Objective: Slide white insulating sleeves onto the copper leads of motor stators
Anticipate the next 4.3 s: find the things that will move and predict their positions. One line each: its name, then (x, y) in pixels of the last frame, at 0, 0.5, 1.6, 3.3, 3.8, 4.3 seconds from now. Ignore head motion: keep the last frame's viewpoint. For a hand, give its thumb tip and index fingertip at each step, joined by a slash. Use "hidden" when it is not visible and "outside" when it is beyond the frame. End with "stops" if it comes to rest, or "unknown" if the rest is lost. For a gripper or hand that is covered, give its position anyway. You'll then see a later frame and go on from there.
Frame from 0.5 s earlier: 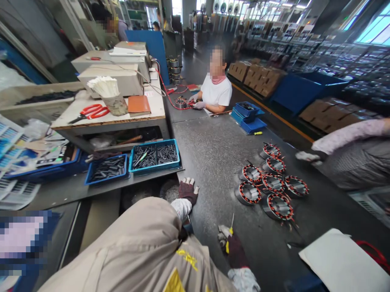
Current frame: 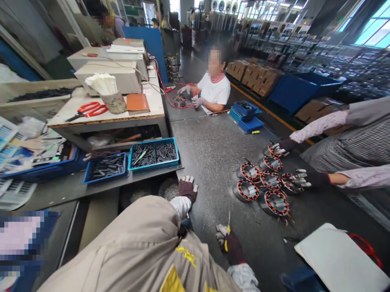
motor stator with copper windings: (180, 101) (180, 101) (219, 193) (223, 203) (218, 203) (218, 202)
yellow-handled pick tool: (229, 230) (228, 229) hidden (236, 231) (213, 220) (209, 218)
left hand: (195, 186)/(192, 178) (202, 182)/(201, 172) (214, 210)/(215, 202) (227, 219)/(228, 207) (171, 155)/(171, 154) (166, 150)/(167, 148)
right hand: (219, 228)/(219, 233) (221, 228)/(221, 233) (219, 223)/(219, 218) (230, 234)/(230, 230) (208, 218)/(214, 222) (208, 218)/(213, 218)

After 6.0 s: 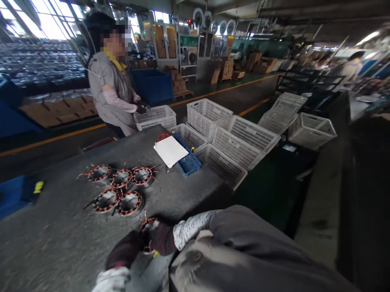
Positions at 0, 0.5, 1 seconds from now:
motor stator with copper windings: hidden (147, 230) (148, 213)

